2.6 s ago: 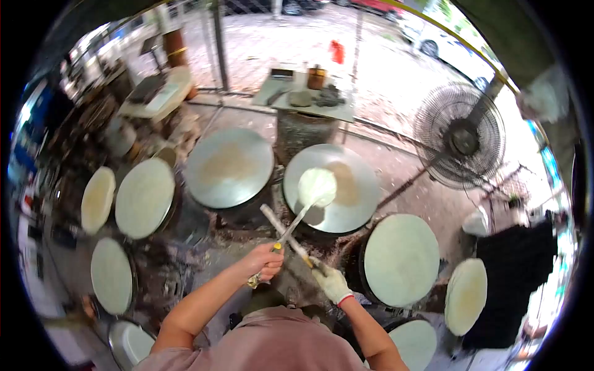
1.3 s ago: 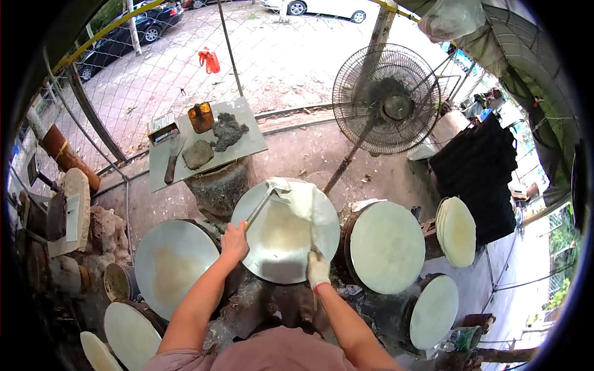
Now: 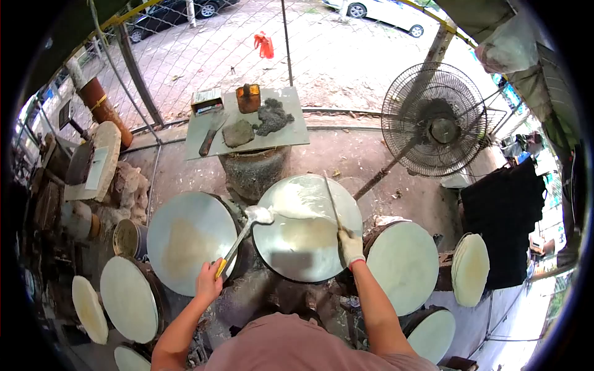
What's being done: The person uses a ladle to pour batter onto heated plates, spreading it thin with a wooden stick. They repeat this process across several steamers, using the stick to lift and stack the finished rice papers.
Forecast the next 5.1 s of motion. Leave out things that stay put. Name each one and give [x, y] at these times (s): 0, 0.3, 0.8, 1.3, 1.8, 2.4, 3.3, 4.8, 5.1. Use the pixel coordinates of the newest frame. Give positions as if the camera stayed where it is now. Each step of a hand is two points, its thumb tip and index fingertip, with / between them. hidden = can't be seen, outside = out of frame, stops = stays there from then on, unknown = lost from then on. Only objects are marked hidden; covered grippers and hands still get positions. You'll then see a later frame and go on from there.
metal ladle with yellow-trimmed handle: [242, 236] [232, 233] [239, 251] [277, 280] [285, 285] [236, 288] [184, 330] [268, 320] [273, 315]
long flat wooden stick: [335, 211] [322, 217] [310, 225] [315, 239] [325, 251] [283, 297] [314, 289] [360, 264] [362, 262]
left hand: [219, 278]/[220, 260] [239, 278]/[237, 274] [259, 291]/[255, 290] [279, 336]/[273, 327] [284, 338]/[278, 331] [235, 340]/[229, 329] [205, 369]/[204, 362] [271, 359]/[272, 350] [274, 351]/[275, 344]
right hand: [341, 231]/[340, 227] [335, 231]/[334, 228] [326, 229]/[322, 231] [334, 242]/[329, 243] [349, 255]/[343, 254] [287, 306]/[285, 299] [308, 302]/[307, 301] [353, 280]/[353, 273] [357, 274]/[358, 266]

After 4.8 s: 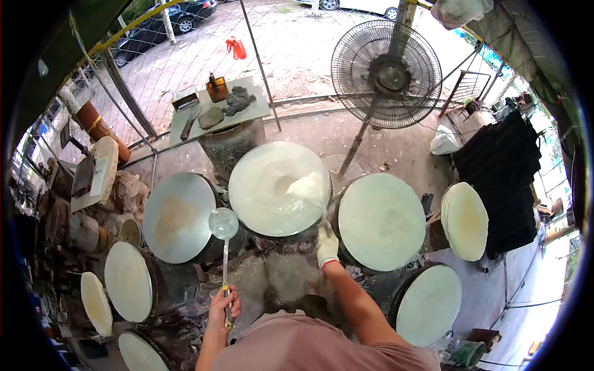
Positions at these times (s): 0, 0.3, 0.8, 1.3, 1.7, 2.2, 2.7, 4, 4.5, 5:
metal ladle with yellow-trimmed handle: [226, 253] [231, 249] [258, 253] [260, 222] [248, 222] [187, 242] [171, 198] [134, 223] [133, 238] [116, 250]
long flat wooden stick: [327, 211] [326, 207] [302, 203] [316, 224] [321, 205] [272, 224] [203, 206] [160, 211] [168, 203] [157, 222]
left hand: [230, 296]/[232, 287] [234, 288]/[236, 282] [261, 287]/[263, 283] [274, 255]/[269, 254] [252, 266]/[257, 263] [206, 279]/[207, 274] [176, 228]/[174, 224] [132, 255]/[130, 241] [136, 277]/[131, 263] [135, 272]/[135, 269]
right hand: [321, 228]/[322, 222] [323, 219]/[323, 212] [313, 215]/[314, 214] [320, 246]/[317, 245] [323, 229]/[320, 224] [289, 244]/[286, 236] [211, 225]/[214, 217] [168, 218]/[172, 217] [174, 212]/[179, 209] [170, 218]/[172, 218]

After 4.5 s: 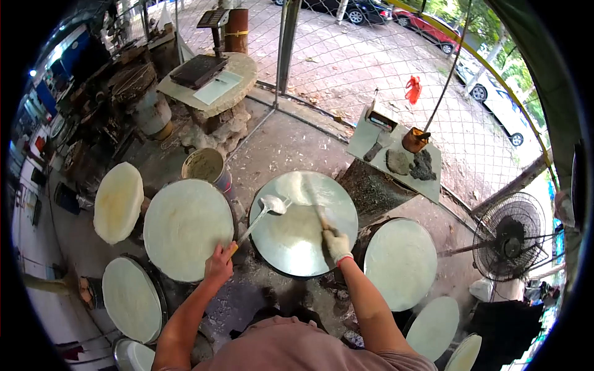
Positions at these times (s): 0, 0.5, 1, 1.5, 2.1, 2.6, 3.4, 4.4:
metal ladle with yellow-trimmed handle: [257, 221] [232, 225] [252, 244] [274, 280] [272, 290] [192, 308] [192, 347] [273, 344]
long flat wooden stick: [321, 215] [299, 226] [330, 233] [331, 209] [317, 267] [273, 283] [305, 296] [350, 249]
left hand: [228, 261]/[234, 244] [248, 272]/[245, 265] [261, 287]/[254, 281] [278, 330]/[269, 321] [264, 334]/[258, 323] [209, 358]/[208, 349] outside outside
right hand: [326, 232]/[327, 229] [322, 239]/[319, 236] [343, 239]/[343, 243] [341, 224]/[336, 224] [341, 278]/[336, 274] [267, 296]/[267, 290] [298, 308]/[297, 304] [350, 271]/[349, 268]

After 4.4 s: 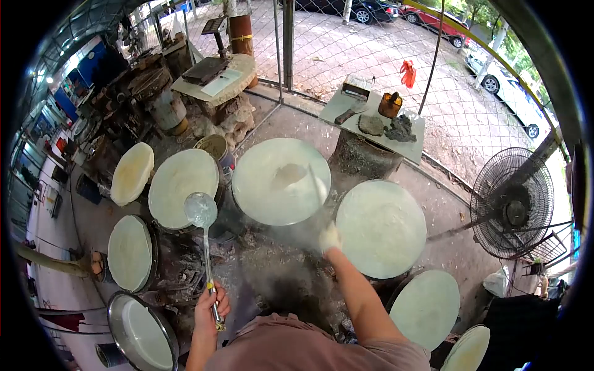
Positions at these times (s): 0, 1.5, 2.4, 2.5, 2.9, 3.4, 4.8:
metal ladle with yellow-trimmed handle: [206, 245] [226, 247] [249, 212] [226, 212] [174, 259] [118, 331] [104, 290]
long flat wooden stick: [322, 204] [304, 186] [283, 225] [302, 217] [247, 233] [147, 241] [196, 162]
round rice paper sheet: [130, 253] [130, 253] [130, 253] [130, 253] [130, 253] [130, 253] [183, 190]
left hand: [212, 292]/[216, 286] [226, 284]/[229, 280] [263, 234]/[266, 237] [230, 242]/[234, 245] [182, 282]/[186, 283] [128, 340]/[128, 343] [108, 303]/[110, 301]
right hand: [322, 225]/[324, 226] [308, 196]/[310, 196] [288, 241]/[288, 236] [305, 227]/[302, 224] [260, 256]/[259, 248] [150, 252]/[154, 252] [195, 177]/[203, 177]

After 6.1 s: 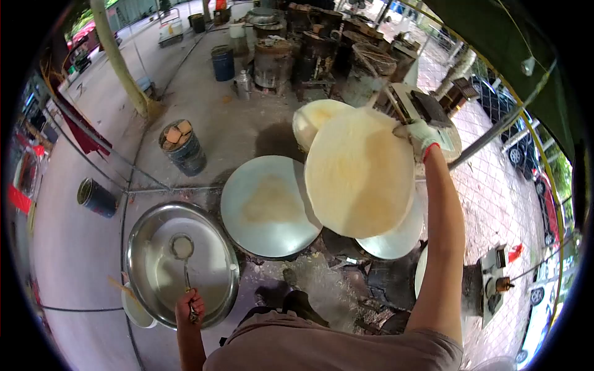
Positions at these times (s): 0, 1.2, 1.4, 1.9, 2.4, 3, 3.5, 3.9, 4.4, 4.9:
metal ladle with yellow-trimmed handle: [186, 272] [169, 282] [164, 298] [176, 288] [104, 253] [307, 289] [429, 222] [411, 209] [398, 181] [386, 176]
long flat wooden stick: [390, 96] [277, 163] [210, 254] [210, 281] [144, 258] [323, 277] [411, 261] [417, 250] [406, 225] [410, 224]
round rice paper sheet: [359, 173] [335, 130] stops
left hand: [190, 290]/[193, 291] [180, 299]/[185, 299] [176, 310]/[179, 314] [188, 304]/[187, 309] [123, 290]/[122, 289] [299, 308]/[290, 316] [412, 256]/[410, 252] [395, 225]/[394, 216] [378, 197]/[378, 191] [352, 184]/[368, 173]
right hand: [398, 128]/[399, 130] [295, 183]/[296, 170] [233, 265]/[232, 259] [219, 286]/[223, 285] [152, 268]/[150, 265] [339, 297]/[338, 283] [407, 278]/[407, 270] [408, 261]/[411, 260] [406, 232]/[404, 230] [407, 231]/[406, 231]

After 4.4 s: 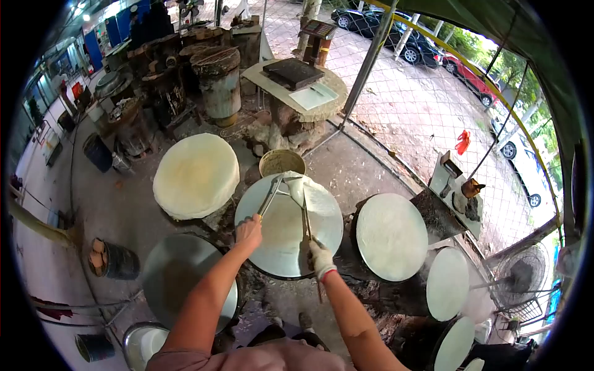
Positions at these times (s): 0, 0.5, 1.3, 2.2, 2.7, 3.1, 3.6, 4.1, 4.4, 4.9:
metal ladle with yellow-trimmed handle: [270, 197] [252, 203] [243, 238] [243, 261] [279, 289] [282, 294] [237, 311] [163, 368] outside outside
long flat wooden stick: [310, 234] [315, 226] [289, 224] [316, 241] [323, 227] [331, 221] [285, 300] [269, 297] [281, 298] [329, 281]
left hand: [258, 229]/[255, 222] [223, 238]/[231, 215] [217, 280]/[223, 261] [254, 303]/[244, 298] [289, 334]/[280, 328] [289, 335]/[280, 328] [247, 356]/[238, 347] outside outside outside
right hand: [312, 243]/[312, 238] [316, 238]/[317, 234] [301, 230]/[300, 227] [341, 240]/[337, 243] [326, 232]/[330, 236] [338, 237]/[335, 239] [294, 314]/[289, 310] [266, 307]/[268, 301] [284, 309]/[284, 305] [333, 295]/[332, 290]

